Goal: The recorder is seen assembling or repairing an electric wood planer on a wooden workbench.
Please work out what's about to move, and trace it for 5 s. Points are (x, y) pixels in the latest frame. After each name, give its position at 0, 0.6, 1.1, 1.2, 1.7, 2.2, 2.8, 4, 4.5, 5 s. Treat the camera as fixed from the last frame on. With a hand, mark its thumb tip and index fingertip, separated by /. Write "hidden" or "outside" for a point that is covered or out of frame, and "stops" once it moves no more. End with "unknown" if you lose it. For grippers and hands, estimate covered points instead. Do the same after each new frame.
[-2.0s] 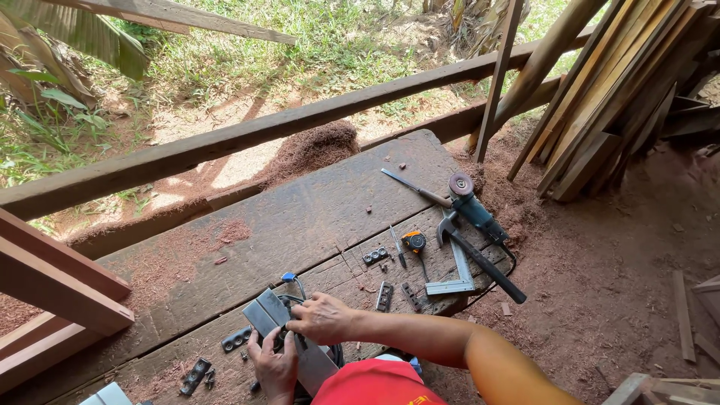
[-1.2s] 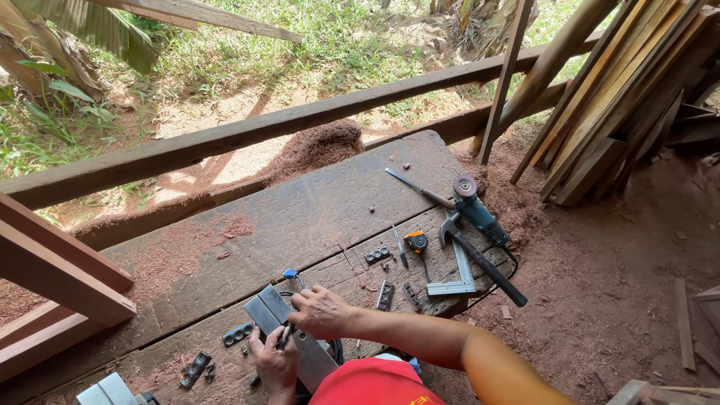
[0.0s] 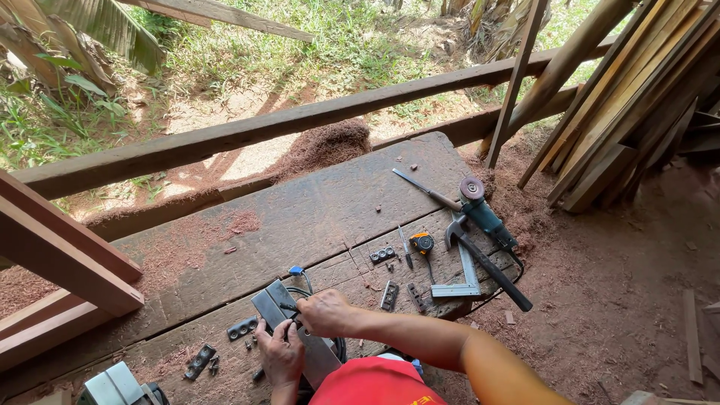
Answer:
small dark T-handle socket wrench: (292, 308) (295, 314) (291, 314) (291, 314) (287, 314) hidden hidden (280, 307) (278, 311) (284, 309)
left hand: (293, 324)/(288, 320) (298, 326)/(285, 320) (296, 327)/(288, 323) (295, 327)/(291, 325) (295, 324)/(290, 319) (295, 327)/(279, 317) (284, 328)/(274, 327) stops
right hand: (303, 322)/(308, 315) (302, 324)/(297, 321) (287, 325)/(281, 306) (288, 326)/(278, 298) (288, 316)/(286, 307) (291, 334)/(282, 306) (299, 330)/(289, 323) (305, 328)/(293, 323) (292, 320)/(275, 305) (291, 332)/(287, 313)

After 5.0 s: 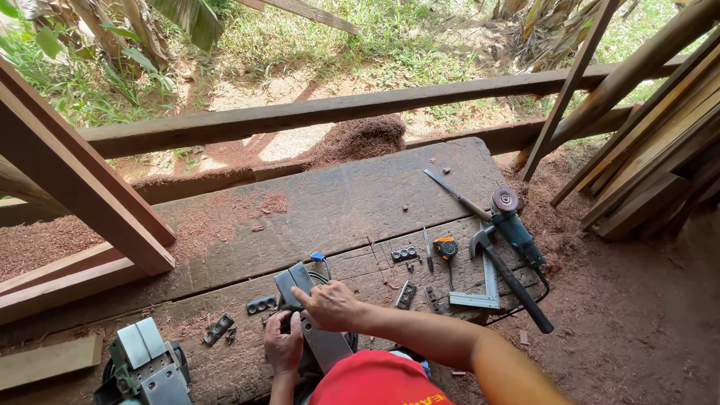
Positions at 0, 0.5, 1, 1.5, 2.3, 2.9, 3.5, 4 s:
small dark T-handle socket wrench: (302, 294) (309, 292) (306, 291) (320, 277) (344, 253) (331, 295) stops
right hand: (305, 317)/(304, 298) (315, 321)/(307, 311) (318, 318)/(306, 308) (318, 315)/(305, 304) (338, 269)/(333, 269) (321, 306)/(315, 302) stops

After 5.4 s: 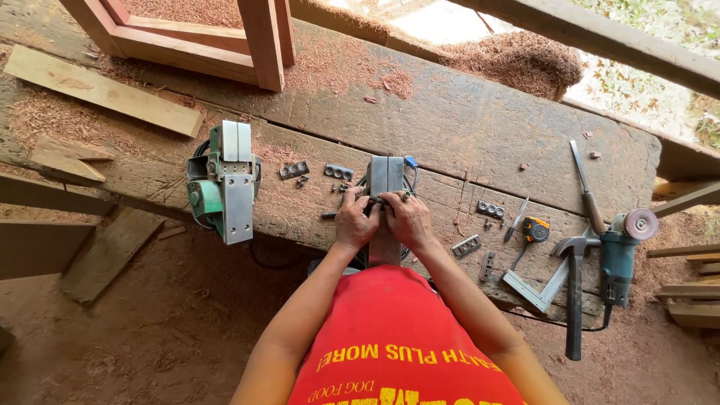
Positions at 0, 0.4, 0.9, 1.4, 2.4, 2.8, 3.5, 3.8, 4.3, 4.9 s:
small dark T-handle socket wrench: (398, 198) (397, 198) (399, 197) (398, 198) (415, 199) stops
right hand: (386, 206)/(383, 195) (385, 207)/(382, 196) (386, 207)/(383, 196) (385, 207)/(383, 197) (401, 207)/(399, 197) stops

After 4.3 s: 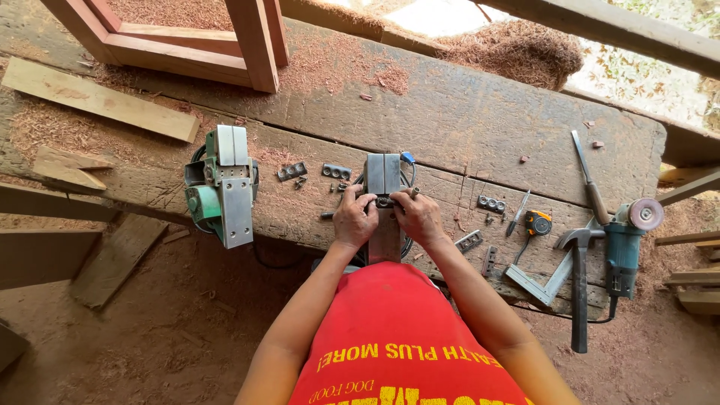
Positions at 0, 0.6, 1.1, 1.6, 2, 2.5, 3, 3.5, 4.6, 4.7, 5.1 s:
small dark T-handle socket wrench: (411, 194) (411, 195) (414, 196) (372, 197) (374, 196) (373, 196) (373, 196) (377, 197) (428, 193) (434, 191) (437, 195)
left hand: (373, 203)/(373, 196) (375, 202)/(371, 195) (369, 201)/(373, 194) (356, 203)/(357, 187) (357, 202)/(358, 187) (356, 203)/(357, 188) (356, 202)/(358, 188) (355, 198)/(358, 186) (371, 199)/(356, 177) (372, 199)/(359, 180) (368, 193)/(362, 182)
right hand: (396, 205)/(394, 196) (395, 206)/(392, 196) (395, 204)/(394, 195) (373, 206)/(364, 193) (371, 205)/(365, 192) (372, 206)/(368, 194) (374, 207)/(367, 194) (378, 203)/(375, 192) (406, 199)/(407, 188) (417, 190)/(420, 186) (412, 195)/(407, 195)

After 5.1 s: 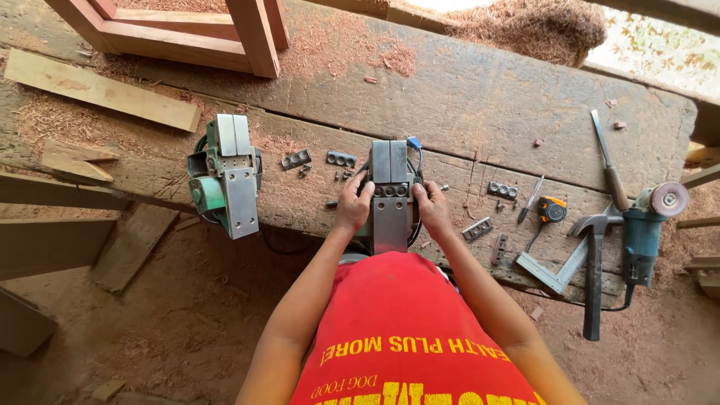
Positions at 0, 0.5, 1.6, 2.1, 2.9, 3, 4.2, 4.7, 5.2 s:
small dark T-handle socket wrench: (439, 188) (439, 188) (439, 188) (439, 188) (439, 188) (439, 177) (401, 189) (404, 178) (416, 168)
left hand: (371, 183)/(365, 171) (372, 182)/(368, 168) (377, 184)/(369, 167) (387, 185)/(375, 165) (384, 184)/(369, 164) (383, 188)/(371, 165) (394, 188)/(379, 164) stops
right hand: (417, 183)/(412, 184) (417, 187)/(414, 180) (402, 186)/(422, 177) (415, 183)/(412, 173) (424, 176)/(417, 173) (433, 178)/(429, 177) (420, 186)/(410, 180) (416, 187)/(421, 173) (432, 175)/(435, 167)

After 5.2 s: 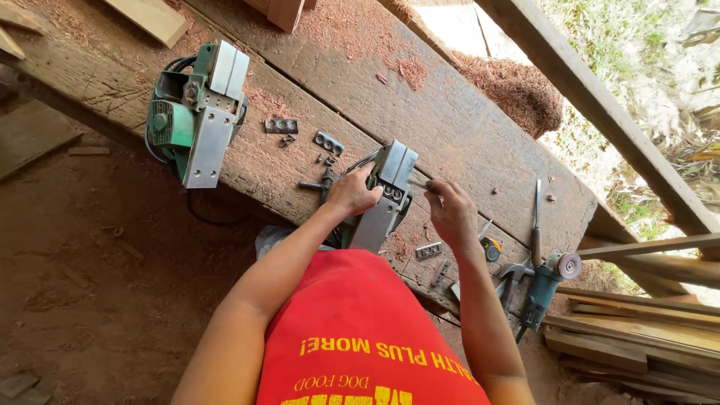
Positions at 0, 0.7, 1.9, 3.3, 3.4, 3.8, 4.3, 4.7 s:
small dark T-handle socket wrench: (423, 180) (408, 176) (394, 174) (390, 178) (387, 169) (383, 169) (390, 161) (392, 176)
right hand: (425, 192)/(429, 185) (400, 186)/(404, 179) (398, 185)/(404, 179) (394, 188)/(384, 175) (390, 184)/(394, 165) (390, 181)/(391, 163) (393, 167)/(393, 165) (399, 179)/(402, 171)

